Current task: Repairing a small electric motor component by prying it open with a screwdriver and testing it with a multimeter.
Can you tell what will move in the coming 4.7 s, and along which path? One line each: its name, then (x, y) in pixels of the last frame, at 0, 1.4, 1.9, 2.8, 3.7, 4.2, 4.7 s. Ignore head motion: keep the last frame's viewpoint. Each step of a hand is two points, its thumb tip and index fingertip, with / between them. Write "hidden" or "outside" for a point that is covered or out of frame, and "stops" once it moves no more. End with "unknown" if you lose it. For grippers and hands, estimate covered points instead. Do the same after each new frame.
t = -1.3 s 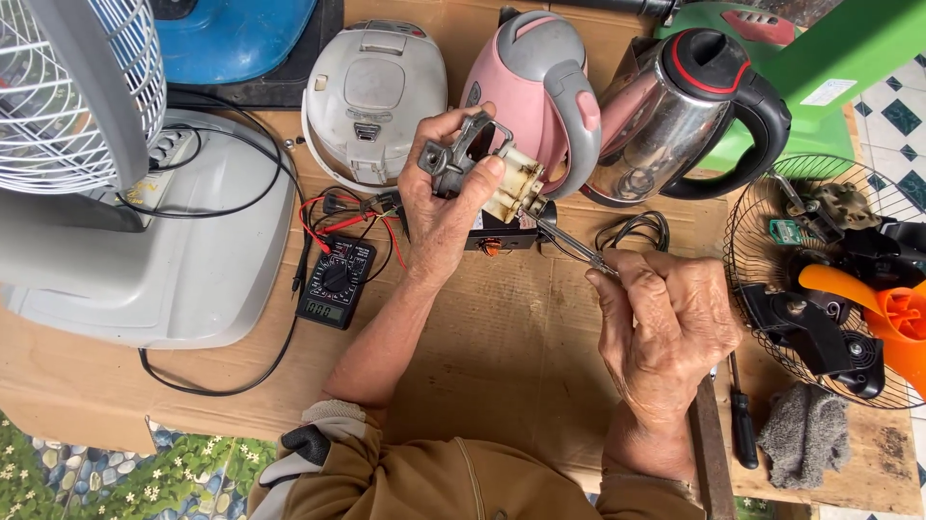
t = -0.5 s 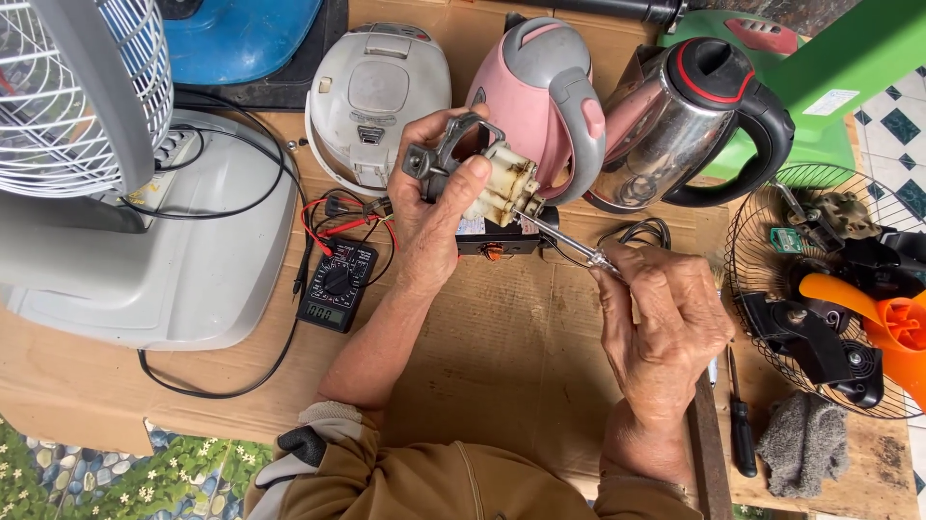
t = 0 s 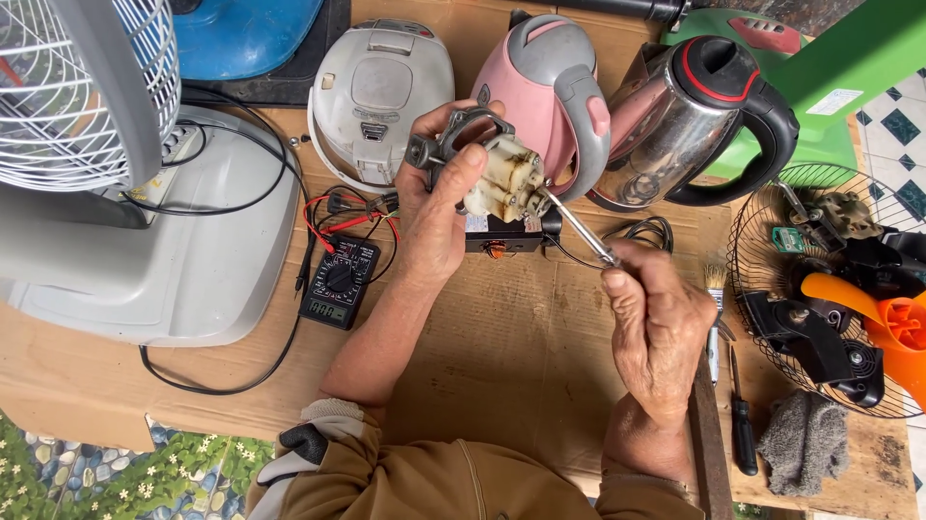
small motor housing with cream plastic gearbox: (483, 163) (509, 157) (505, 157) (512, 158) (510, 166) (495, 159) (490, 150)
clear-handled screwdriver: (600, 251) (615, 262) (613, 271) (636, 270) (620, 275) (601, 261) (601, 251)
left hand: (483, 149)/(471, 104) (486, 140)/(497, 101) (486, 149)/(487, 98) (508, 169)/(497, 126) (498, 157)/(506, 114) (498, 157)/(479, 98) (490, 149)/(475, 97)
right hand: (620, 267)/(607, 248) (620, 270)/(635, 262) (623, 280)/(630, 271) (651, 294)/(673, 280) (626, 289)/(647, 280) (611, 274)/(629, 265) (622, 260)/(620, 243)

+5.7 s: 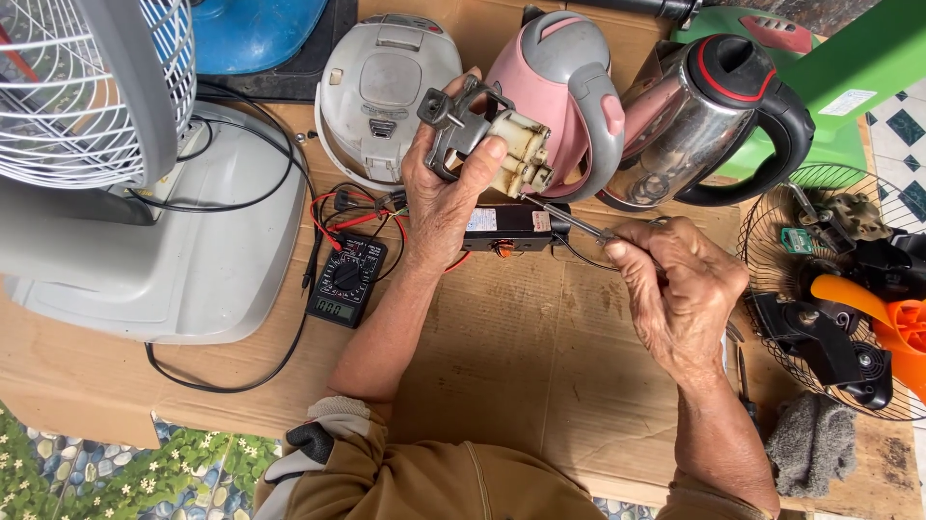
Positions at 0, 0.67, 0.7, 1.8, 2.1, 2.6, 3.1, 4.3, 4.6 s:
small motor housing with cream plastic gearbox: (488, 142) (488, 139) (488, 139) (513, 150) (509, 148) (505, 141) (510, 145) (514, 146) (519, 150)
left hand: (498, 142)/(468, 79) (488, 131)/(468, 85) (489, 130)/(468, 86) (524, 157)/(503, 91) (515, 144)/(496, 93) (510, 139)/(482, 83) (516, 146)/(493, 88) (520, 148)/(498, 90) (518, 141)/(512, 109)
right hand: (615, 238)/(616, 232) (612, 242)/(619, 233) (619, 240)/(619, 233) (620, 240)/(615, 238) (629, 250)/(632, 251) (606, 243)/(618, 234) (612, 254)/(617, 242) (611, 250)/(619, 242) (639, 241)/(630, 227)

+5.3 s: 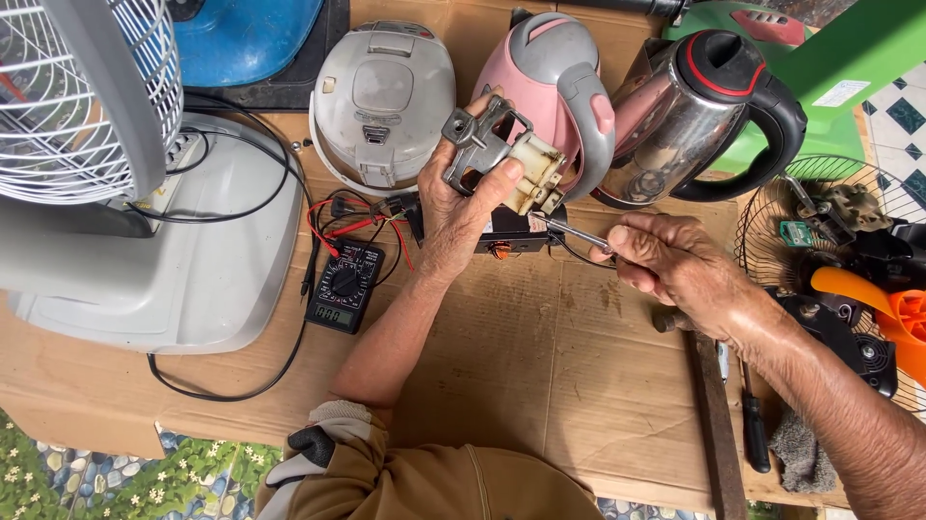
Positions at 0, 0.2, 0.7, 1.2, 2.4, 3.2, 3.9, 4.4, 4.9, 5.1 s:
small motor housing with cream plastic gearbox: (506, 159) (501, 157) (488, 149) (494, 161) (500, 159) (497, 155) (507, 163) (519, 169) (517, 170) (508, 161)
clear-handled screwdriver: (605, 244) (608, 250) (597, 241) (598, 245) (599, 242) (575, 239) (597, 241) (600, 259) (581, 254) (576, 249)
left hand: (516, 163)/(492, 98) (503, 155)/(479, 100) (493, 148)/(463, 91) (500, 168)/(483, 95) (507, 162)/(487, 97) (498, 149)/(480, 103) (515, 165)/(500, 103) (515, 159)/(520, 123) (519, 161)/(515, 137) (507, 155)/(498, 112)
right hand: (613, 230)/(594, 257) (598, 276)/(619, 235) (594, 241)/(607, 235) (606, 245)/(593, 239) (606, 247)/(596, 246) (606, 260)/(592, 246) (597, 252)/(600, 242) (615, 266)/(614, 257) (603, 275)/(594, 271) (619, 264)/(591, 255)

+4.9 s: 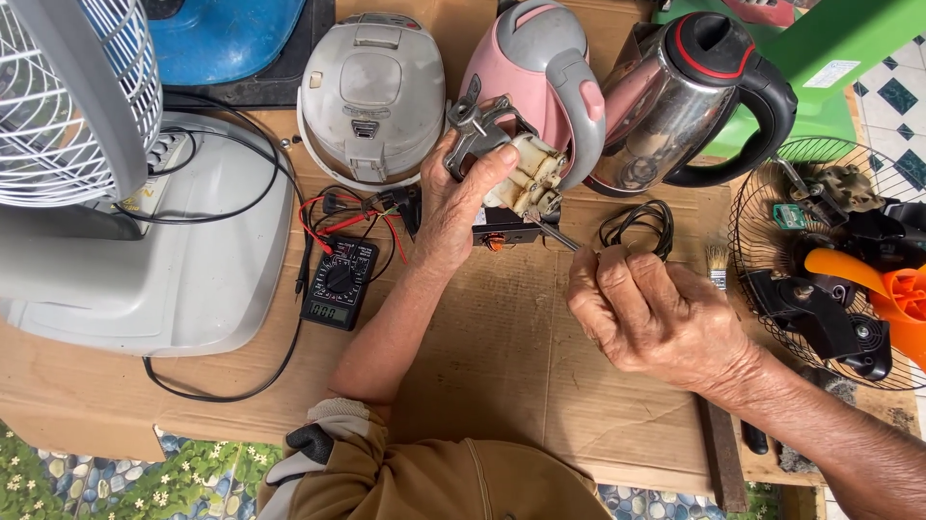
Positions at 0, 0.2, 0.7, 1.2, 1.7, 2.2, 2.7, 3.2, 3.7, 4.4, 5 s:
small motor housing with cream plastic gearbox: (508, 162) (498, 153) (486, 145) (529, 176) (513, 242) (500, 262) (483, 260) (480, 262) (480, 264) (465, 250) (453, 247)
clear-handled screwdriver: (573, 246) (568, 241) (594, 241) (606, 262) (617, 261) (609, 286) (589, 292) (563, 288) (561, 290) (546, 277) (531, 272)
left hand: (509, 153)/(505, 129) (496, 148)/(487, 104) (493, 147)/(468, 89) (498, 145)/(539, 149) (465, 217)/(539, 224) (457, 234)/(518, 221) (446, 236)/(498, 221) (446, 240)/(494, 224) (450, 240)/(493, 226) (445, 240)/(470, 217) (431, 230)/(451, 200)
right hand: (596, 266)/(587, 262) (611, 254)/(583, 246) (578, 251)/(597, 233) (593, 266)/(605, 251) (606, 272)/(621, 251) (593, 292)/(607, 279) (575, 301)/(592, 288) (556, 296)/(573, 286) (550, 294)/(570, 292) (552, 275)/(549, 272) (556, 285)/(537, 267)

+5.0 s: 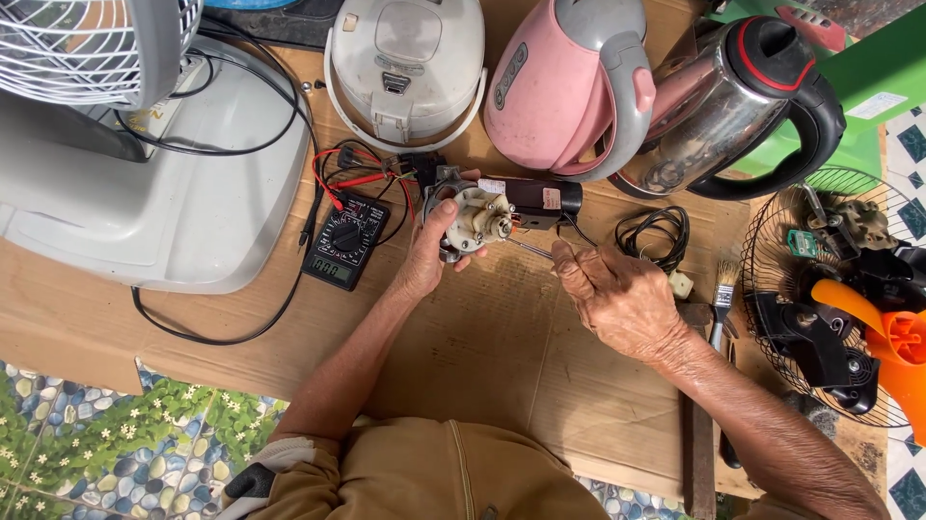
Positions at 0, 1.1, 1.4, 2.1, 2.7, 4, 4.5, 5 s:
clear-handled screwdriver: (551, 257) (551, 251) (565, 258) (558, 259) (564, 262) (570, 267) (577, 274) (561, 268)
left hand: (453, 199)/(476, 172) (439, 202)/(482, 191) (475, 213)/(483, 198) (464, 210)/(492, 204) (483, 212)/(487, 207) (482, 214)/(481, 225) (475, 202)/(497, 211) (473, 202)/(494, 218)
right hand: (574, 275)/(558, 253) (570, 261)/(567, 255) (566, 263)/(565, 265) (577, 266)/(575, 264) (568, 258)/(566, 266) (570, 264)/(576, 276) stops

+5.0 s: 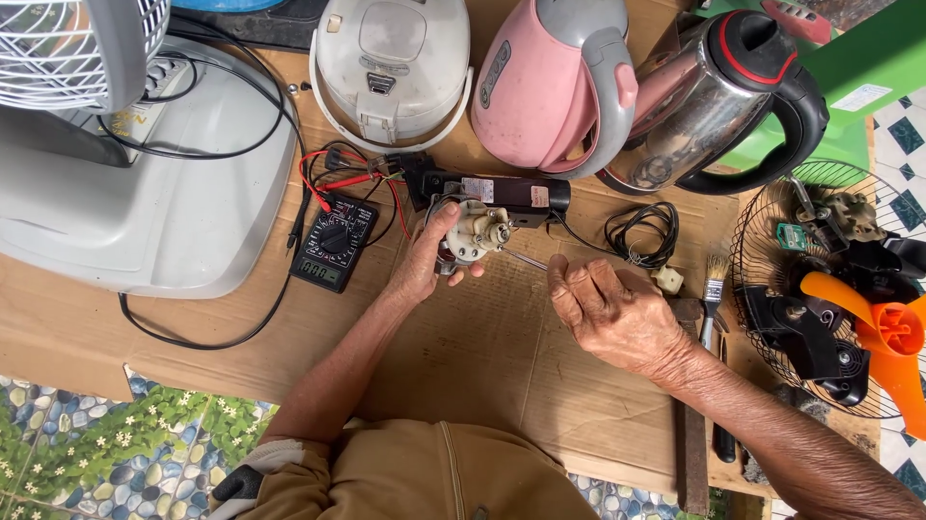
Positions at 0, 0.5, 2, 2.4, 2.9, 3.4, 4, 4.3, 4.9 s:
clear-handled screwdriver: (544, 267) (559, 273) (543, 276) (551, 275) (567, 275) (561, 282) (556, 282) (565, 299) (554, 282)
left hand: (456, 203)/(479, 217) (477, 215)/(475, 229) (472, 214)/(484, 237) (477, 217)/(481, 235) (481, 222)/(478, 235) (488, 226)/(488, 219) (462, 207)/(492, 222) (457, 204)/(493, 214) (464, 213)/(498, 222)
right hand: (561, 286)/(558, 268) (560, 276)/(559, 283) (553, 293)/(566, 301) (561, 276)/(577, 288) (564, 290)/(572, 276) (560, 287)/(563, 286) (554, 291)/(564, 280) (561, 306)/(567, 292) (571, 297)/(572, 293)

